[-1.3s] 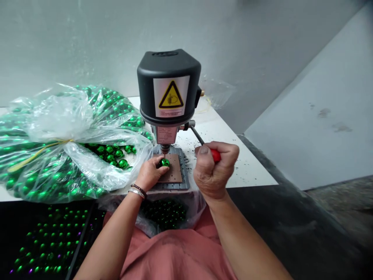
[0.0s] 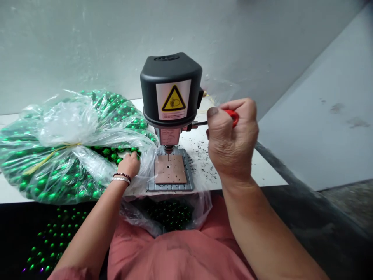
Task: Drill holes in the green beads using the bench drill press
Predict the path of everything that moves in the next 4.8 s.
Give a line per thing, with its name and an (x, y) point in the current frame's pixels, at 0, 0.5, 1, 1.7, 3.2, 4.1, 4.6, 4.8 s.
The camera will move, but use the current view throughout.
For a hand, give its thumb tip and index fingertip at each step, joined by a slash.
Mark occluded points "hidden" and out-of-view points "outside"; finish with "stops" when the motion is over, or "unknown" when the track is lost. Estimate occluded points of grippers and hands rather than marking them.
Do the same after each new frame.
drill press lever with red knob: (230, 118) (230, 120) (230, 122) (230, 127) (231, 108) (218, 80) (223, 80) (225, 79)
shiny green bead: hidden (147, 162) (163, 165) (169, 164) (168, 181) hidden hidden hidden
shiny green bead: hidden (138, 186) hidden hidden hidden (158, 172) (160, 167) (162, 164)
left hand: (136, 160)/(136, 157) (145, 160)/(149, 153) (166, 169)/(163, 162) (172, 169)/(169, 161) (173, 185)/(170, 176) (157, 172)/(158, 163) (165, 168)/(162, 163) (168, 167)/(164, 162)
right hand: (213, 108)/(217, 116) (212, 111)/(218, 117) (215, 113)/(216, 118) (214, 120)/(218, 124) (216, 96)/(221, 110) (207, 72)/(210, 88) (209, 72)/(213, 88) (210, 72)/(214, 88)

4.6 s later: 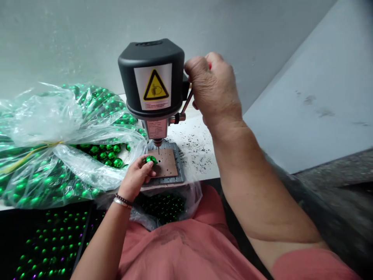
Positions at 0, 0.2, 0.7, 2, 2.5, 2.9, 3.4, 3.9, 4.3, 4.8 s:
drill press lever with red knob: (206, 67) (208, 66) (210, 69) (211, 127) (206, 140) (201, 151) (215, 91) (213, 98) (212, 102) (213, 106)
shiny green bead: (151, 162) (153, 158) (160, 158) (160, 159) (160, 158) (160, 158) (162, 188) hidden hidden hidden
shiny green bead: hidden hidden hidden hidden hidden hidden hidden hidden (126, 149) (154, 165)
left hand: (155, 162)/(153, 157) (158, 161)/(155, 157) (162, 161)/(158, 153) (163, 161)/(158, 152) (163, 161)/(159, 153) (163, 161)/(159, 153) (159, 184)/(160, 167) (125, 162)/(123, 152) (128, 151)/(127, 140) (155, 169)/(155, 156)
right hand: (192, 58)/(197, 76) (192, 58)/(198, 75) (194, 57)/(204, 77) (198, 120)/(203, 127) (193, 135)/(198, 136) (188, 146)/(194, 142) (195, 80)/(202, 94) (196, 85)/(201, 98) (196, 88)/(203, 101) (197, 95)/(202, 103)

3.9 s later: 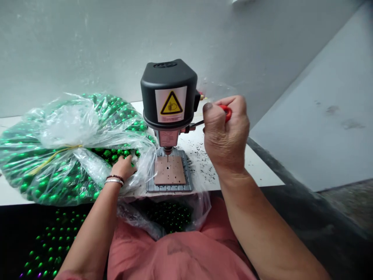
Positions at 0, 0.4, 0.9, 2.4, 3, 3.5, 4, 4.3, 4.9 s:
drill press lever with red knob: (224, 113) (223, 117) (224, 120) (219, 147) (215, 155) (224, 114) (224, 119) (223, 122) (225, 123)
shiny green bead: hidden (138, 154) (162, 171) (169, 165) (168, 166) (165, 167) hidden hidden hidden
shiny green bead: hidden (134, 166) hidden hidden hidden hidden (156, 172) (160, 169) (159, 165)
left hand: (134, 167)/(133, 157) (140, 157)/(139, 146) (164, 176)/(164, 163) (170, 170)/(169, 163) (170, 170)/(169, 164) (169, 171)/(167, 169) (157, 172)/(158, 166) (163, 172)/(162, 163) (162, 168)/(160, 158)
right hand: (208, 102)/(213, 113) (209, 105)/(215, 115) (209, 110)/(214, 117) (207, 140)/(211, 143) (202, 150)/(207, 149) (209, 105)/(214, 115) (207, 110)/(213, 119) (209, 113)/(214, 119) (210, 115)/(214, 122)

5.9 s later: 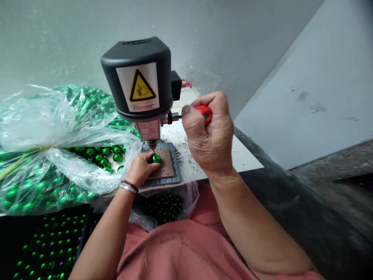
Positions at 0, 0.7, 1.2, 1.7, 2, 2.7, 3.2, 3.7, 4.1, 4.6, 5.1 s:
drill press lever with red knob: (203, 115) (197, 143) (198, 145) (203, 99) (203, 107) (202, 109) (202, 110) (203, 111) (203, 112) (202, 125) (200, 137)
shiny green bead: hidden hidden hidden hidden hidden (119, 151) (141, 162) (149, 161) (155, 159) stops
right hand: (186, 108)/(193, 114) (186, 140)/(188, 138) (186, 139)/(190, 138) (186, 92)/(190, 101) (185, 95)/(191, 106) (186, 98)/(192, 106) (187, 101)/(192, 109) (188, 100)/(193, 110) (186, 105)/(192, 111) (188, 119)/(193, 123) (186, 128)/(191, 133)

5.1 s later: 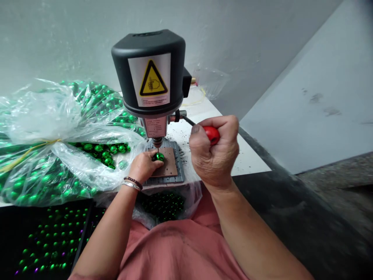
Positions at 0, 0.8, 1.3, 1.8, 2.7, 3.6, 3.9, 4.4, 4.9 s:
drill press lever with red knob: (210, 135) (213, 122) (217, 99) (215, 105) (217, 83) (212, 130) (207, 139) (202, 150) (216, 89)
shiny green bead: hidden hidden (142, 173) (148, 167) (157, 158) (160, 157) (159, 157) (160, 157) (160, 187)
left hand: (162, 162)/(160, 153) (161, 162)/(159, 155) (149, 161)/(152, 161) unknown
right hand: (196, 126)/(201, 131) (196, 119)/(200, 123) (199, 86)/(204, 102) (198, 92)/(204, 103) (201, 68)/(208, 88) (197, 121)/(203, 127) (193, 132)/(197, 134) (189, 146)/(195, 142) (199, 76)/(202, 92)

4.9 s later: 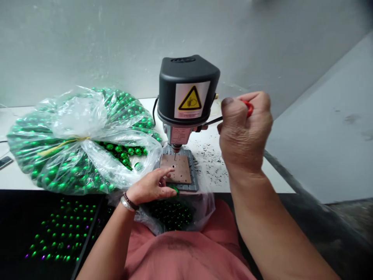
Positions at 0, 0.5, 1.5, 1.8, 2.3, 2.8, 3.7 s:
drill press lever with red knob: (245, 108) (243, 116) (243, 121) (243, 121) (244, 122) (246, 122) (245, 125)
left hand: (173, 186)/(173, 168) (143, 156)/(139, 148) (162, 164)/(166, 159) (177, 174)/(171, 164) (173, 169)/(171, 159) (172, 166)/(171, 161) unknown
right hand: (231, 97)/(230, 109) (228, 104)/(229, 114) (227, 112)/(231, 118) (228, 112)/(233, 118) (229, 111)/(233, 119) (234, 110)/(233, 119) (230, 116)/(234, 122)

